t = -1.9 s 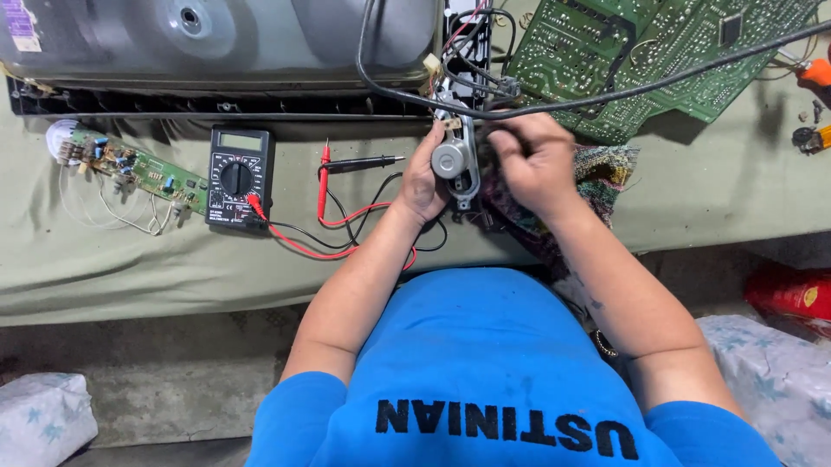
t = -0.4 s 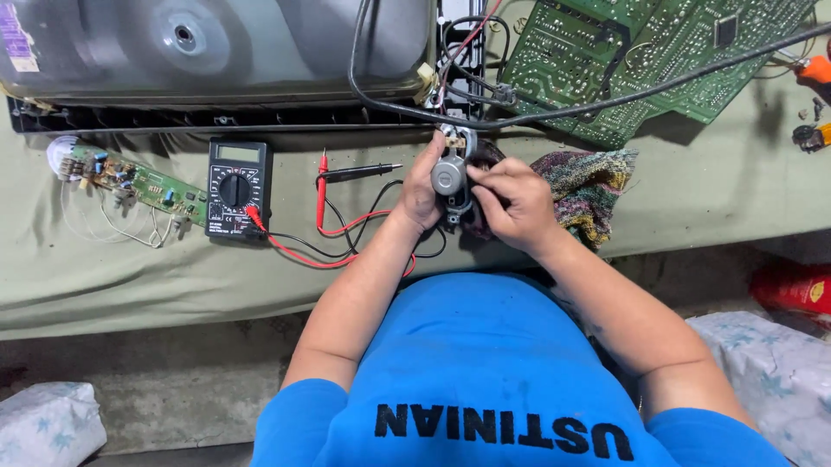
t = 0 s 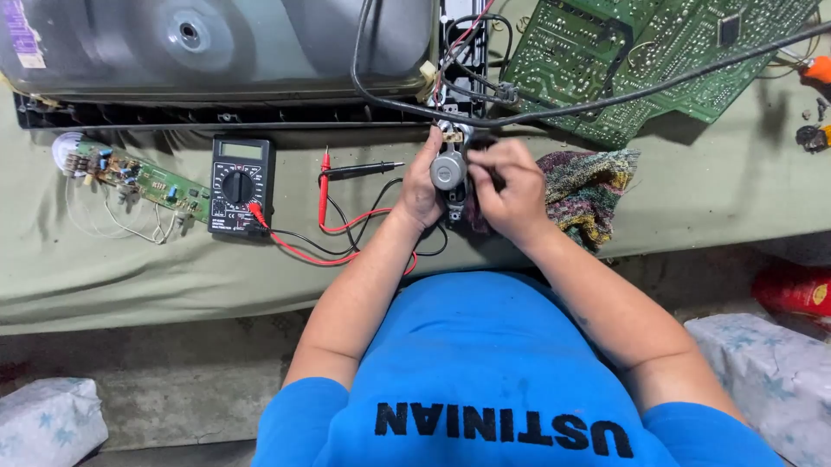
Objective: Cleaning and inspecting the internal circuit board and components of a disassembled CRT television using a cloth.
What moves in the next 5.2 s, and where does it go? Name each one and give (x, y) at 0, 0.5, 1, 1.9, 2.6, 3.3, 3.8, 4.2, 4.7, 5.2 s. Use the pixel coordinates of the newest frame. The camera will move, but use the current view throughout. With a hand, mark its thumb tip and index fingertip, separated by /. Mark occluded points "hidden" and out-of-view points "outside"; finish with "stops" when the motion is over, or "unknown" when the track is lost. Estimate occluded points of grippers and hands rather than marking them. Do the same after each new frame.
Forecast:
oval metal-frame TV speaker: (449, 171) (449, 172) (448, 167) (443, 155) (452, 164) (448, 148) (459, 169) (455, 166) (453, 164) (453, 174)
left hand: (439, 124)/(472, 133) (431, 128)/(461, 131) (424, 124)/(467, 137) (428, 131)/(467, 125) (430, 141)/(451, 125) (445, 146)/(458, 134) (446, 141)/(465, 134) (428, 131)/(475, 141) (450, 132)/(466, 151) (447, 137)/(467, 149)
right hand: (474, 164)/(468, 156) (469, 160)/(469, 138) (489, 182)/(486, 172) (448, 180)/(451, 175) (489, 146)/(487, 151) (463, 171)/(466, 145) (484, 133)/(474, 150) (478, 147)/(483, 139) (463, 159)/(469, 147) (473, 128)/(472, 126)

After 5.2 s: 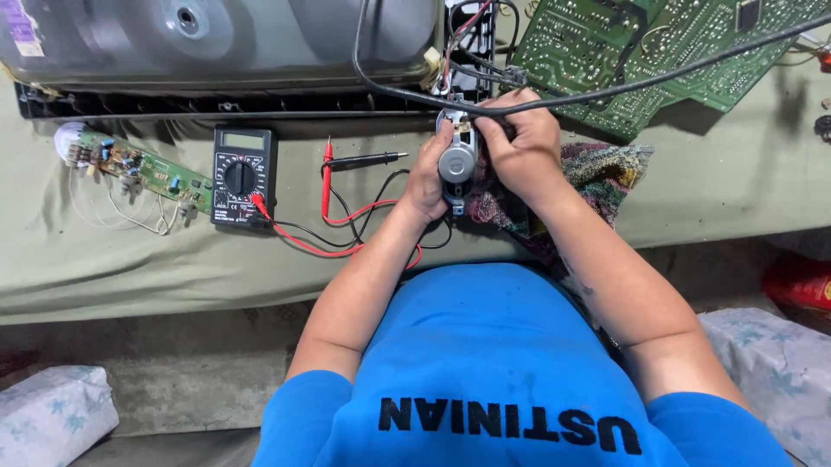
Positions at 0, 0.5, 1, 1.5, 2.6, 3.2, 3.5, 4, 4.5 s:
oval metal-frame TV speaker: (457, 162) (463, 168) (468, 178) (456, 165) (457, 164) (465, 188) (472, 192) (471, 187) (472, 185)
multicolored knitted cloth: (582, 192) (595, 183) (539, 201) (544, 209) (566, 167) (515, 145) (518, 132) (524, 113) (528, 109)
left hand: (451, 124)/(472, 136) (459, 130)/(480, 156) (471, 143)/(475, 160) (445, 123)/(488, 139) (447, 123)/(486, 133) (489, 161)/(486, 169) (495, 172)/(489, 180) (494, 160)/(487, 176) (494, 153)/(487, 172)
right hand: (478, 114)/(476, 112) (504, 136)/(497, 130) (493, 123)/(488, 117) (505, 156)/(510, 138) (569, 167)/(568, 164) (507, 140)/(501, 138) (490, 150)/(499, 119) (493, 123)/(495, 131) (489, 132)/(494, 130)

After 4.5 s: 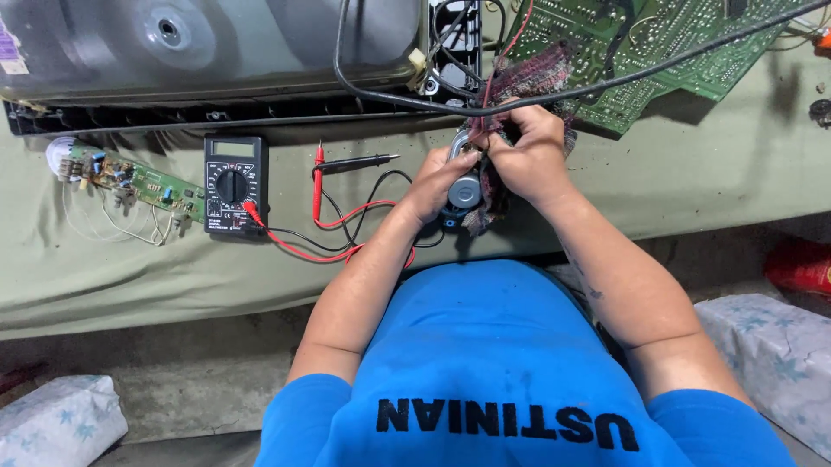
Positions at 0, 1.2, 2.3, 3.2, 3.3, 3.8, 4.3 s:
oval metal-frame TV speaker: (464, 185) (458, 164) (451, 159) (486, 158) (481, 163) (472, 171) (478, 155)
multicolored knitted cloth: (517, 106) (524, 116) (530, 128) (537, 111) (525, 119) (537, 128) (520, 137)
left hand: (484, 152)/(478, 172) (436, 124)/(474, 131) (433, 124)/(460, 115) (479, 162)/(471, 121) (478, 157)/(473, 122) (471, 143)/(467, 126) (459, 139)/(472, 110)
right hand: (479, 131)/(483, 129) (470, 136)/(482, 119) (447, 198)/(474, 157) (522, 125)/(516, 144) (535, 118)/(525, 128) (473, 173)/(501, 127) (494, 122)/(501, 114)

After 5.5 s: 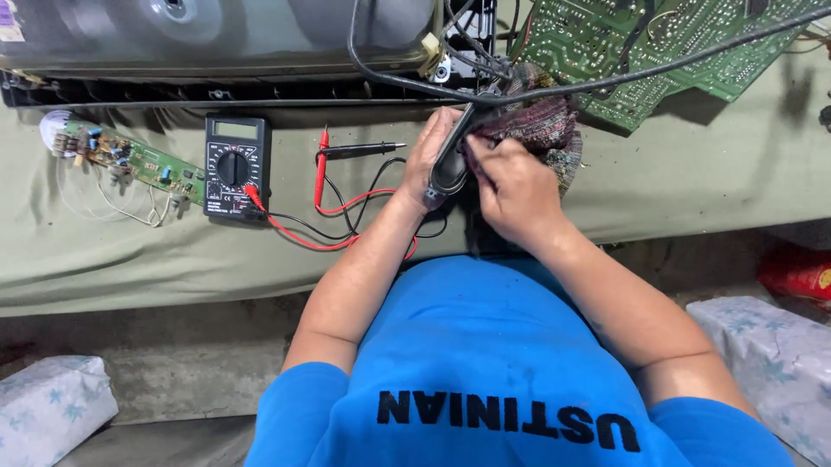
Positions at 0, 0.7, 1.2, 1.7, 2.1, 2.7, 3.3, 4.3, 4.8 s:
oval metal-frame TV speaker: (453, 156) (451, 152) (449, 149) (456, 134) (456, 138) (465, 136) (458, 150) (454, 148) (444, 177)
multicolored knitted cloth: (539, 134) (515, 142) (498, 159) (486, 189) (569, 165) (518, 150) (520, 149) (506, 167) (504, 146)
left hand: (448, 113)/(470, 119) (449, 113)/(470, 121) (449, 108)/(476, 114) (451, 106)/(473, 109) (438, 104)/(466, 105) (441, 113)/(450, 125) (447, 113)/(463, 120) (451, 113)/(473, 122) (456, 124)/(468, 128)
right hand: (483, 172)/(468, 143) (498, 167)/(484, 146) (499, 152)/(479, 139) (438, 255)/(417, 252) (657, 117)/(617, 125) (445, 189)/(457, 170) (485, 171)/(469, 145) (495, 167)/(476, 131) (463, 184)/(450, 166)

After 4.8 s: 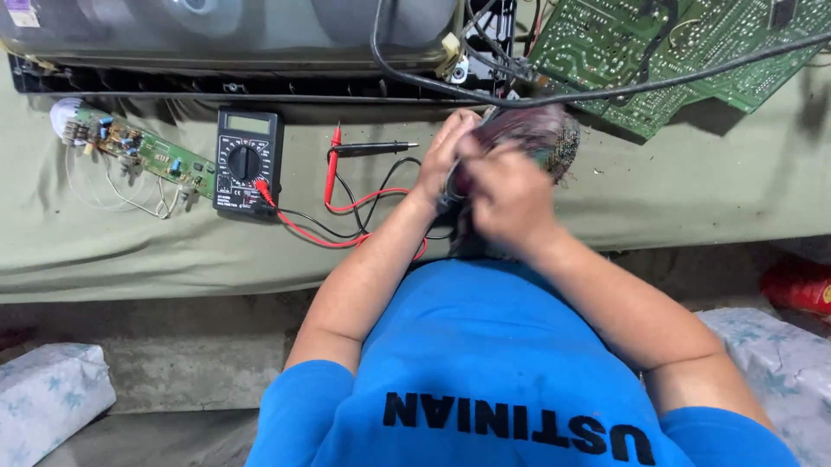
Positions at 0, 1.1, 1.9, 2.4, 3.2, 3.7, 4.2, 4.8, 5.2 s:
oval metal-frame TV speaker: (456, 175) (487, 137) (477, 164) (477, 148) (433, 138) (419, 145) stops
multicolored knitted cloth: (519, 145) (502, 164) (507, 190) (514, 194) (515, 184) (532, 198) (526, 192) (533, 157) (538, 171)
thin black power cord with plug: (491, 52) (491, 52) (491, 52) (491, 52) (491, 52) (491, 52) (475, 50) (464, 102) (466, 97)
left hand: (470, 121)/(482, 126) (478, 115)/(490, 121) (484, 123)/(485, 137) (468, 128)/(472, 124) (436, 128)/(431, 120) (535, 136)/(506, 79) (506, 84)/(520, 96) (489, 145)/(493, 139) (490, 145)/(497, 141)
right hand: (475, 183)/(463, 164) (461, 213)/(451, 193) (518, 110)/(518, 107) (519, 146)/(529, 141) (519, 146)/(524, 141) (529, 145)/(531, 139) (533, 140)/(534, 145) (529, 45)/(527, 33) (479, 92)/(474, 78)

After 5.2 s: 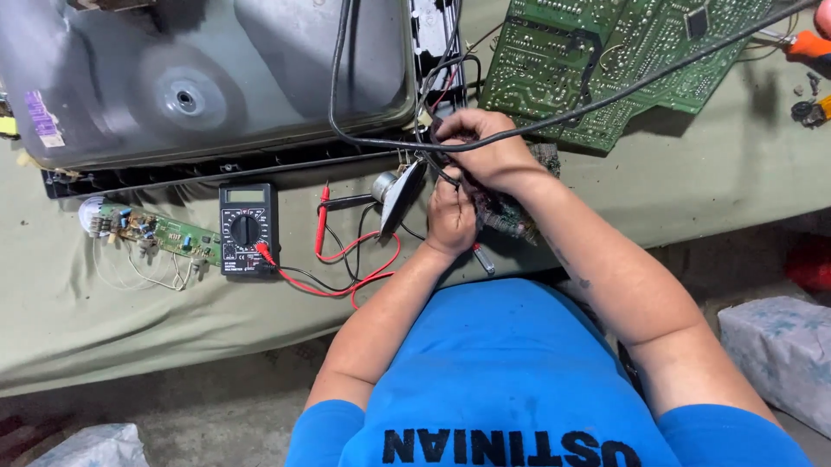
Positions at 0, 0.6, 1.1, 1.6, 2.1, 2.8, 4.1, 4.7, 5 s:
thin black power cord with plug: (435, 145) (435, 146) (439, 162) (440, 161) (439, 158) (441, 161) (429, 109) (395, 106) (445, 110)
left hand: (459, 184)/(465, 180) (468, 180)/(475, 177) (458, 176)/(465, 174) (460, 177)/(468, 169) (451, 177)/(459, 173) (465, 173)/(463, 156) (424, 125)/(405, 119) (397, 93)/(398, 94) (461, 153)/(467, 160)
right hand: (439, 141)/(433, 130) (460, 124)/(463, 128) (520, 128)/(513, 135) (465, 142)/(461, 134) (500, 110)/(497, 112) (511, 120)/(506, 124) (498, 131)/(494, 125) (497, 138)/(494, 137) (499, 142)/(503, 120)

